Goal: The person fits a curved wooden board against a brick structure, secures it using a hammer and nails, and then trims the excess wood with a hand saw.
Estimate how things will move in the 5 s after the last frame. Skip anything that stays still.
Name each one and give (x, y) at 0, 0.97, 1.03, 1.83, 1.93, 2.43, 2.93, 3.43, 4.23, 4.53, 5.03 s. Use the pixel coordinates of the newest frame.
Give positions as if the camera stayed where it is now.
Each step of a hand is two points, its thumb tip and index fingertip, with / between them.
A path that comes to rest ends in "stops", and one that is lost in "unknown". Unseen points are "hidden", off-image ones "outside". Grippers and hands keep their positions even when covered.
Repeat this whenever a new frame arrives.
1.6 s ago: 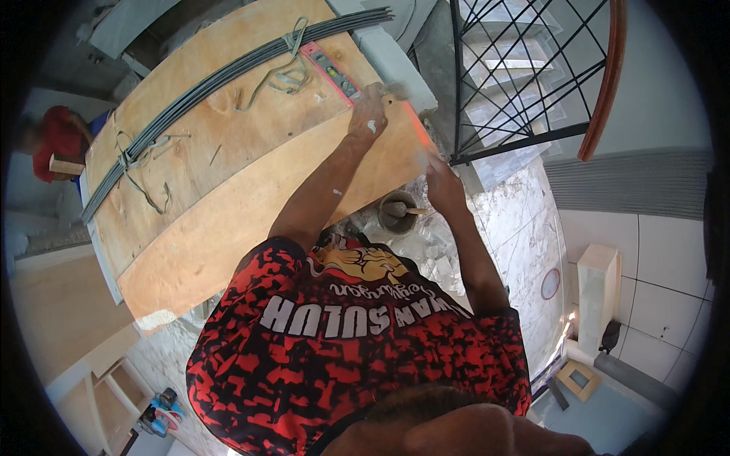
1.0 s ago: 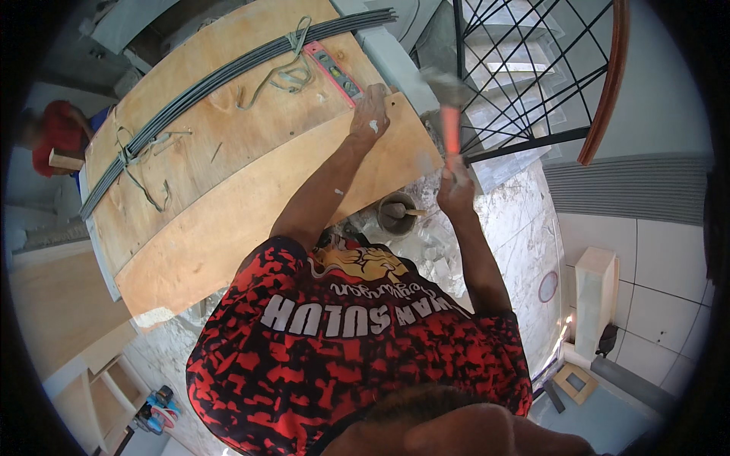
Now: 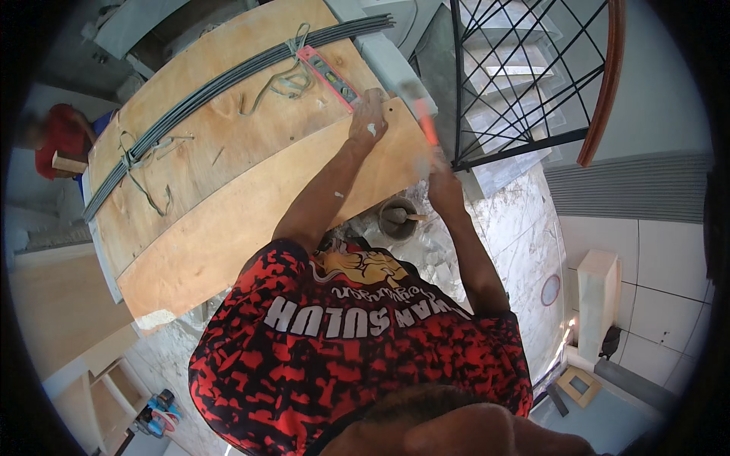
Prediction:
claw hammer with orange handle: (428, 128) (464, 185) (464, 184) (432, 160) (436, 160) (430, 160) (432, 161) (385, 171) (326, 179) (344, 177) (417, 224)
left hand: (379, 113)/(379, 96) (235, 174)/(217, 159) (235, 175)/(217, 161) (260, 185)/(242, 167) (260, 184)/(242, 165) (311, 217)/(294, 184) (298, 201)/(286, 180) (137, 182)/(133, 180) (143, 218)/(145, 219) (222, 230)/(225, 221) (257, 200)/(255, 197)
right hand: (435, 171)/(440, 151) (453, 223)/(458, 209) (451, 219)/(457, 203) (437, 201)/(440, 179) (437, 201)/(440, 179) (432, 200)/(437, 180) (428, 198)/(435, 175) (396, 217)/(400, 190) (341, 222)/(347, 198) (344, 222)/(347, 204) (410, 266)/(416, 246)

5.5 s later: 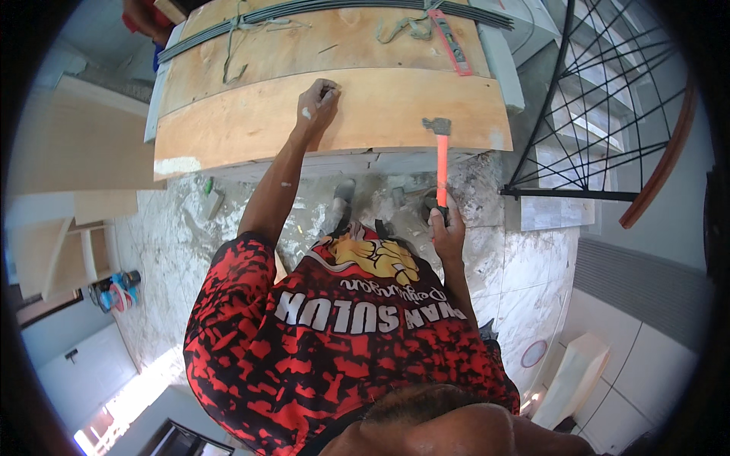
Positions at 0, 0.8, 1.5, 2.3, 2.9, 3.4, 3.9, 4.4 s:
claw hammer with orange handle: (441, 166) (391, 156) (360, 129) (341, 109) (325, 105) (371, 107) (316, 99) (370, 76)
small metal nail: (338, 89) (304, 72) (304, 74) (305, 75) (303, 76) (295, 86) stops
left hand: (337, 91)/(333, 89) (303, 75)/(303, 75) (305, 118)/(306, 108) (304, 88)/(304, 82) (308, 85)/(300, 73) (289, 84)/(288, 72) stops
right hand: (435, 212)/(442, 195) (401, 205)/(407, 183) (359, 163)/(366, 142) (342, 149)/(353, 130) (334, 148)/(339, 126) (334, 141)/(342, 127) (331, 137)/(333, 118) (336, 134)/(339, 116)

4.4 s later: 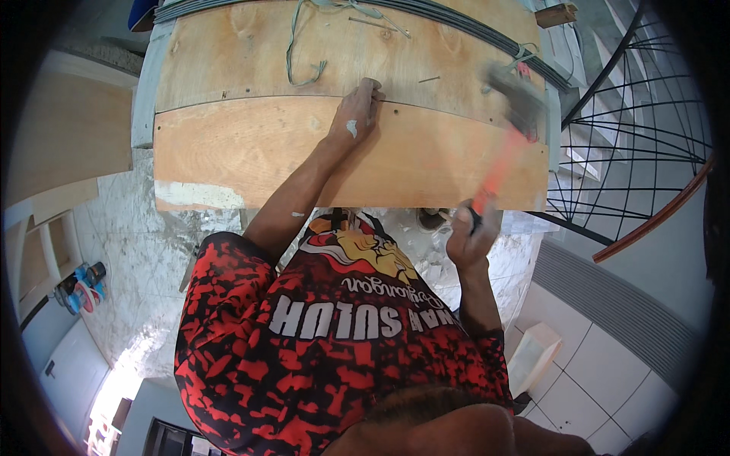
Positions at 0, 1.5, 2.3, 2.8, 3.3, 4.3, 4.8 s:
claw hammer with orange handle: (502, 162) (466, 154) (458, 154) (454, 154) (464, 121) (472, 231) (494, 230)
left hand: (374, 102)/(376, 89) (346, 61)/(348, 53) outside outside (360, 66)/(364, 68) (440, 257)/(443, 249) (467, 273)/(466, 265)
right hand: (452, 208)/(454, 186) (453, 201)/(467, 178) (446, 196)/(458, 178) (440, 197)/(456, 180) (422, 171)/(432, 168) (465, 270)/(473, 262) (476, 276)/(481, 266)

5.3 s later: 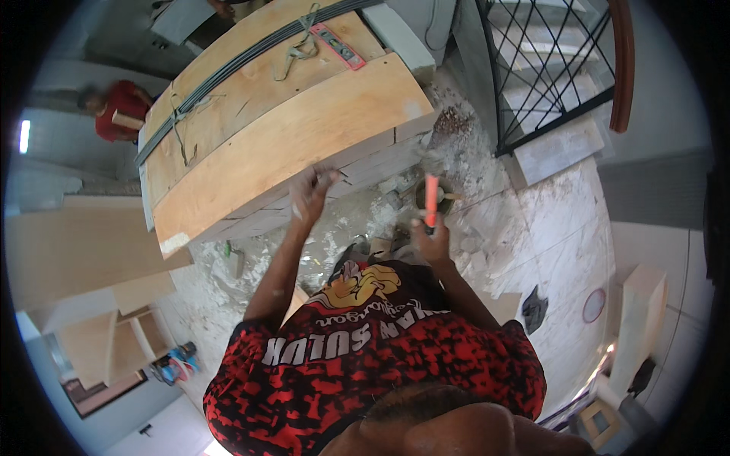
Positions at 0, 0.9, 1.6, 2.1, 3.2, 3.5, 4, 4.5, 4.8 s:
claw hammer with orange handle: (431, 199) (368, 252) (369, 253) (380, 243) (369, 99) (376, 96) (376, 107) (371, 88) (368, 94)
small metal nail: (341, 176) hidden hidden hidden (335, 77) (336, 77) (344, 86) (348, 92) (348, 92)
left hand: (335, 175)/(332, 166) (331, 91)/(329, 82) (341, 74)/(339, 65) (342, 78)/(341, 72) (349, 89)/(346, 80) (350, 91)/(346, 79) (353, 89)/(349, 78) (342, 82)/(340, 74) (341, 83)/(339, 76)
right hand: (413, 223)/(420, 217) (348, 262)/(353, 262) (348, 262)/(353, 263) (363, 258)/(373, 253) (388, 137)/(388, 114) (396, 137)/(395, 115) (399, 140)/(397, 120) (392, 133)/(394, 111) (394, 128)/(394, 106)

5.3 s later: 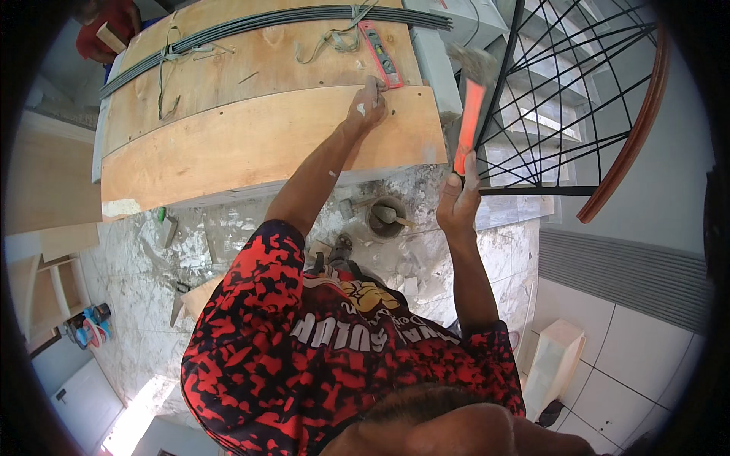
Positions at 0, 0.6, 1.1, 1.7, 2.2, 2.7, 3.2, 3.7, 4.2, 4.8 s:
claw hammer with orange handle: (470, 116) (422, 142) (486, 205) (482, 257) (459, 252) (428, 236) (430, 191) (422, 189) (417, 137) (433, 108)
left hand: (379, 93)/(379, 87) (382, 92)/(382, 85) (376, 186)/(379, 192) (402, 129)/(400, 120) (405, 131)/(403, 124) (392, 134)/(391, 128) (376, 130)/(376, 121) (357, 134)/(384, 136) (347, 102)/(365, 94) (333, 90)/(347, 78)
right hand: (443, 177)/(453, 153) (432, 184)/(435, 162) (469, 234)/(473, 220) (469, 277)/(473, 268) (450, 276)/(454, 267) (416, 257)/(419, 248) (404, 208)/(417, 194) (396, 205)/(407, 189) (421, 163)/(430, 156) (448, 135)/(458, 128)

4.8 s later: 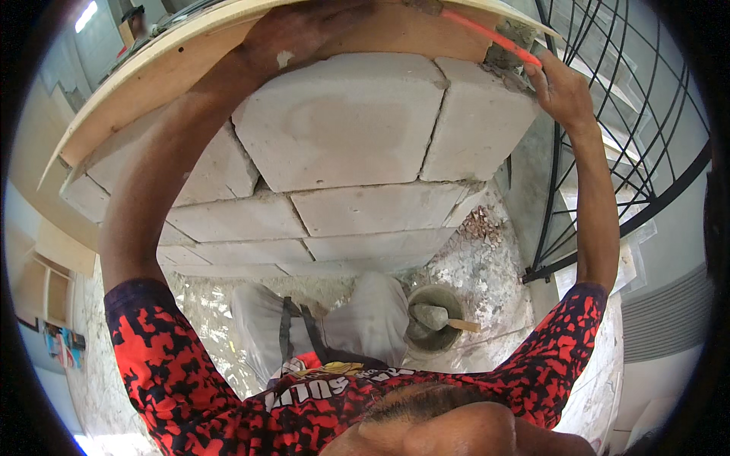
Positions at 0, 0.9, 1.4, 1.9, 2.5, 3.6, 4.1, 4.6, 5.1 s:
claw hammer with orange handle: (485, 33) (548, 146) (528, 193) (506, 165) (429, 180) (378, 60) outside (143, 2) (182, 4)
left hand: (317, 34)/(336, 12) (335, 37)/(379, 8) (337, 38)/(372, 19) (262, 56)/(275, 20) (82, 196)/(80, 182) (164, 31)/(171, 22) (159, 35)/(166, 24) (167, 25)/(169, 17) (166, 28)/(170, 10)
right hand: (529, 77)/(539, 72) (547, 176)/(546, 162) (498, 233)/(475, 216) (476, 213)/(455, 204) (416, 238)/(405, 223) (391, 187)/(365, 166) outside outside (153, 6)/outside

